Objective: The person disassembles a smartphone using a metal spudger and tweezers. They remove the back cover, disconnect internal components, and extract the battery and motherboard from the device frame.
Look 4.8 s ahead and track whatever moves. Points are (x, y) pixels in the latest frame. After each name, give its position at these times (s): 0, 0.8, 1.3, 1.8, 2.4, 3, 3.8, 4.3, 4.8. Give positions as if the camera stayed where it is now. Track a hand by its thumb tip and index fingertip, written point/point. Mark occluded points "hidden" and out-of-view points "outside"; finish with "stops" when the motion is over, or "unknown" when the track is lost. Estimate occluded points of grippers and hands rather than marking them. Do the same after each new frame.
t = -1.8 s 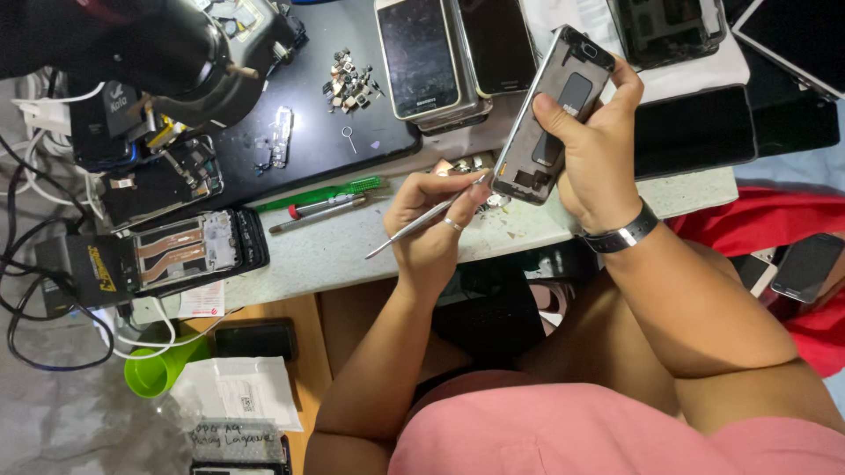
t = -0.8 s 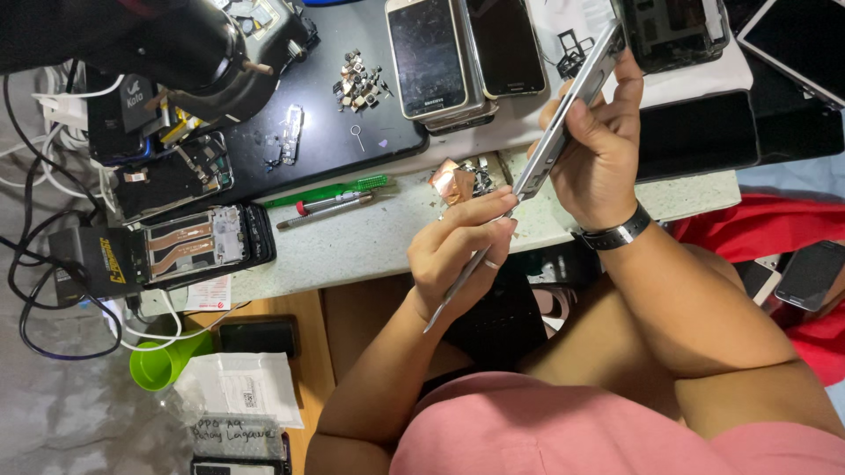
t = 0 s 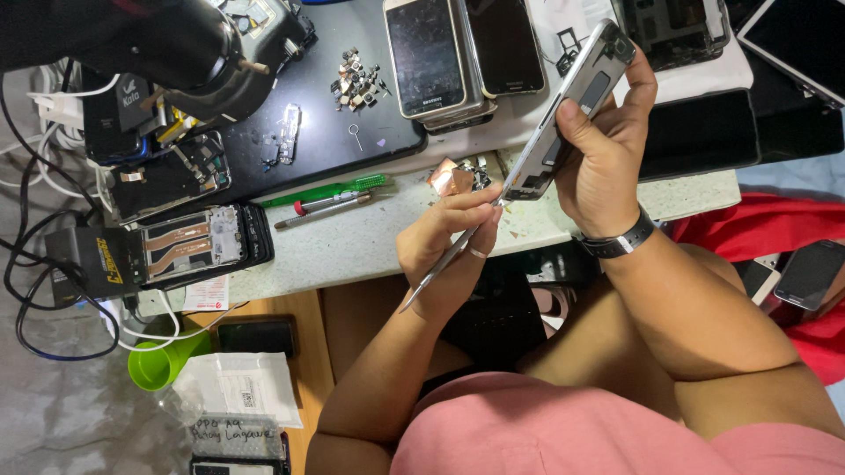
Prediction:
silver smartphone frame: (568, 110) (558, 117) (558, 116) (548, 119) (526, 133) (514, 143) (517, 140) (520, 142) (512, 148)
metal spudger: (450, 255) (434, 232) (431, 221) (440, 226) (440, 233) (415, 196) (404, 184) (417, 199) (445, 220)
flat phone battery: (580, 112) (567, 121) (565, 120) (555, 124) (538, 132) (520, 141) (525, 140) (524, 146) (510, 156)
left hand: (499, 213)/(484, 212) (485, 207)/(476, 203) (481, 198)/(474, 188) (493, 198)/(488, 185) (503, 200)/(490, 200) (471, 162)/(466, 149) (465, 149)/(458, 152) stops
right hand: (563, 107)/(619, 54) (537, 115)/(610, 57) (537, 108)/(604, 51) (529, 120)/(594, 56) (509, 141)/(549, 55) (486, 154)/(548, 60) (481, 157)/(558, 62) (484, 152)/(565, 72) (500, 156)/(565, 93)

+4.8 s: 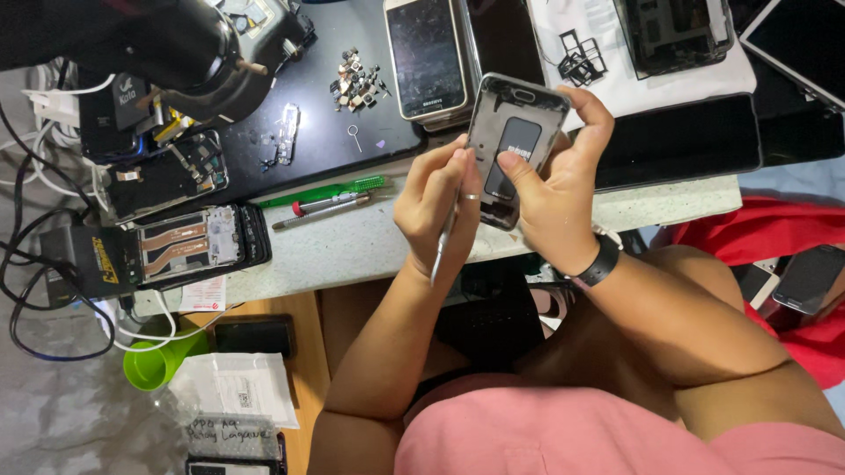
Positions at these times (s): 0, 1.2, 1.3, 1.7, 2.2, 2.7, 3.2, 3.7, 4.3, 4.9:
silver smartphone frame: (515, 149) (525, 140) (537, 134) (534, 143) (528, 136) (535, 125) (523, 123) (526, 129) (514, 128) (506, 127)
metal spudger: (448, 222) (424, 207) (442, 224) (486, 247) (388, 188) (401, 191) (407, 211) (412, 221) (419, 203) (463, 186)
flat phone battery: (512, 157) (524, 148) (535, 144) (532, 156) (531, 144) (541, 129) (526, 130) (529, 135) (518, 136) (506, 135)
left hand: (472, 153)/(464, 151) (469, 152)/(460, 155) (476, 160)/(466, 162) (485, 168)/(482, 164) (469, 155)/(463, 157) (460, 169)/(456, 159) (462, 176)/(457, 169) (470, 182)/(461, 180) (446, 159)/(462, 150) (489, 166)/(453, 177)
right hand: (502, 157)/(568, 94) (512, 141)/(578, 85) (521, 139)/(589, 86) (521, 151)/(592, 105) (521, 137)/(574, 80) (529, 127)/(579, 56) (514, 144)/(567, 61) (514, 144)/(557, 78) (509, 144)/(543, 68) (495, 149)/(533, 99)

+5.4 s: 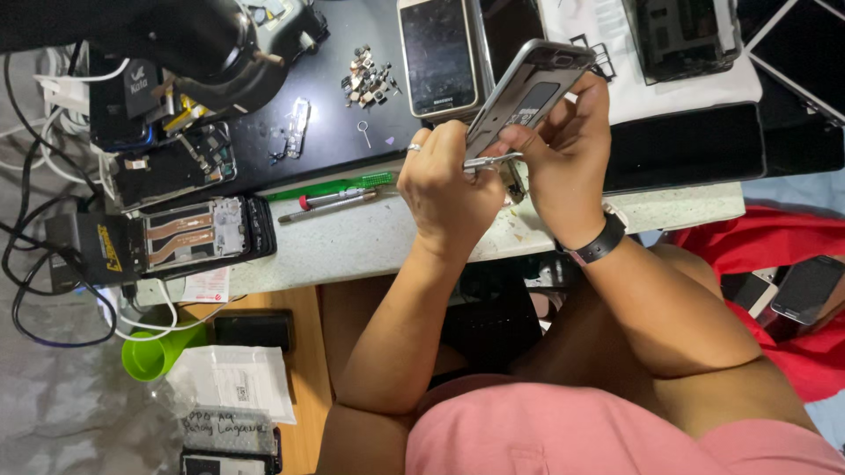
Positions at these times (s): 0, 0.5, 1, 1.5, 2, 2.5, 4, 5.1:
silver smartphone frame: (523, 106) (527, 100) (512, 104) (506, 122) (527, 113) (536, 107) (483, 127) (471, 147)
metal spudger: (478, 162) (477, 151) (476, 161) (489, 177) (519, 169) (527, 169) (451, 232) (451, 187)
flat phone battery: (527, 113) (530, 105) (515, 116) (507, 131) (528, 117) hidden (507, 171) (453, 123)
left hand: (477, 160)/(465, 156) (477, 152)/(467, 137) (498, 149)/(461, 140) (492, 149)/(466, 108) (508, 121)/(486, 129) (504, 124)/(492, 128) (469, 185)/(455, 152) (441, 135)/(435, 119)
right hand: (506, 127)/(549, 82) (503, 120)/(552, 82) (522, 115)/(545, 82) (512, 136)/(536, 99) (522, 113)/(562, 87) (520, 103)/(558, 80) (531, 136)/(500, 123) (507, 152)/(482, 142)

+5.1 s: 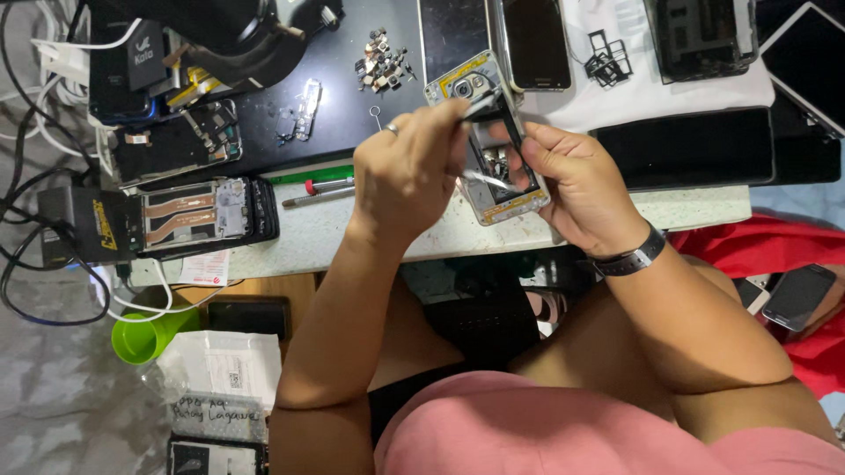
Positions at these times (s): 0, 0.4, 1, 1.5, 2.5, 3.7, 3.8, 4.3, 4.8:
silver smartphone frame: (488, 137) (489, 149) (495, 172) (507, 153) (563, 83) (618, 71) (619, 69) (613, 70) (577, 90)
metal spudger: (469, 175) (364, 82) (337, 79) (324, 105) (493, 324) (352, 231) (344, 232) (73, 191) (173, 103)
flat phone battery: (475, 111) (433, 92) (419, 111) (422, 106) (516, 211) (436, 174) (429, 172) (73, 105) (162, 53)
left hand: (462, 122)/(457, 105) (387, 64)/(404, 84) (368, 68)/(391, 86) (363, 92)/(379, 106) (493, 242)/(494, 261) (401, 205)/(401, 203) (394, 209)/(392, 206) (82, 153)/(57, 155) (149, 105)/(161, 92)
right hand: (524, 144)/(497, 134) (527, 141)/(497, 137) (530, 151)/(496, 148) (547, 129)/(514, 128) (609, 83)/(587, 81) (674, 60)/(657, 50) (675, 59)/(659, 51) (667, 63)/(652, 58) (623, 78)/(601, 79)

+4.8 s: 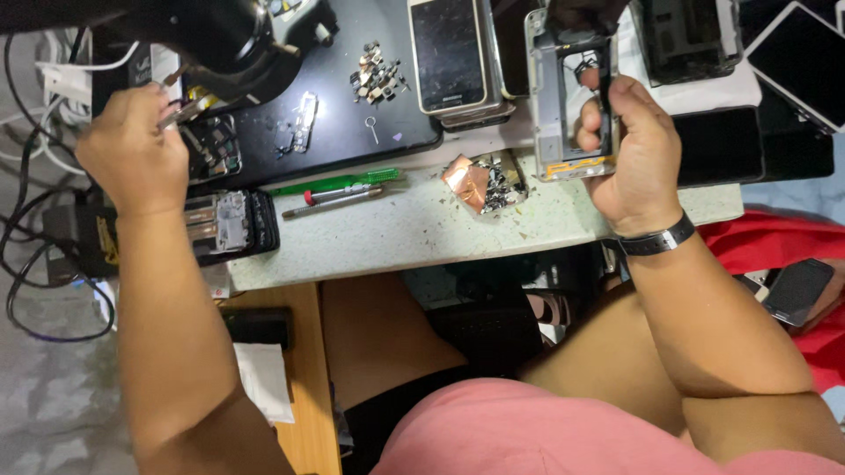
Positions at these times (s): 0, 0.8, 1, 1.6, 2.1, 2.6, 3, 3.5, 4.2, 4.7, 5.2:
silver smartphone frame: (574, 92) (513, 144) (512, 155) (510, 161) (528, 140) (524, 146) (507, 163) (524, 129) (521, 128) (540, 123) (555, 113)
metal spudger: (176, 116) (423, 153) (482, 128) (463, 113) (512, 219) (496, 199) (436, 135) (495, 153) (491, 134) (487, 124) (497, 174)
left hand: (153, 119)/(164, 106) (485, 142)/(433, 75) (509, 133)/(485, 99) (497, 101)/(471, 113) (501, 166)/(519, 142) (484, 168)/(505, 144) (463, 103)/(453, 94) (518, 149)/(485, 83) (507, 161)/(486, 78) (510, 151)/(498, 69) (526, 169)/(499, 131)
right hand: (620, 79)/(597, 81) (554, 132)/(533, 135) (542, 146)/(526, 149) (539, 152)/(519, 149) (573, 136)/(553, 129) (562, 142)/(546, 140) (535, 160)/(524, 135) (529, 157)/(548, 114) (513, 161)/(547, 122) (523, 156)/(560, 109) (528, 146)/(568, 93)

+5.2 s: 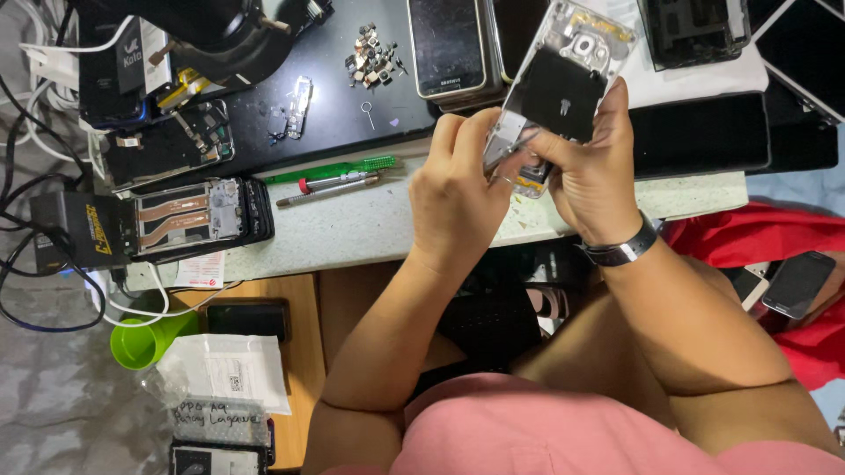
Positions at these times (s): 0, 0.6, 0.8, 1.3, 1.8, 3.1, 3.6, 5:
silver smartphone frame: (556, 98) (564, 114) (585, 112) (583, 111) (579, 107) (540, 87) (533, 105) (502, 125)
metal spudger: (496, 161) (522, 172) (539, 196) (548, 215) (547, 225) (505, 229) (488, 216) (457, 149)
left hand: (525, 156)/(499, 115) (518, 150)/(499, 115) (516, 148)/(510, 116) (522, 157)/(521, 126) (522, 163)/(524, 132) (510, 168)/(504, 141) (516, 174)/(499, 137) (514, 185)/(489, 160)
right hand: (527, 133)/(570, 78) (527, 134)/(589, 87) (538, 142)/(607, 87) (529, 143)/(585, 91) (529, 148)/(577, 96) (531, 141)/(526, 118) (540, 129)/(530, 116) (508, 163)/(500, 142)

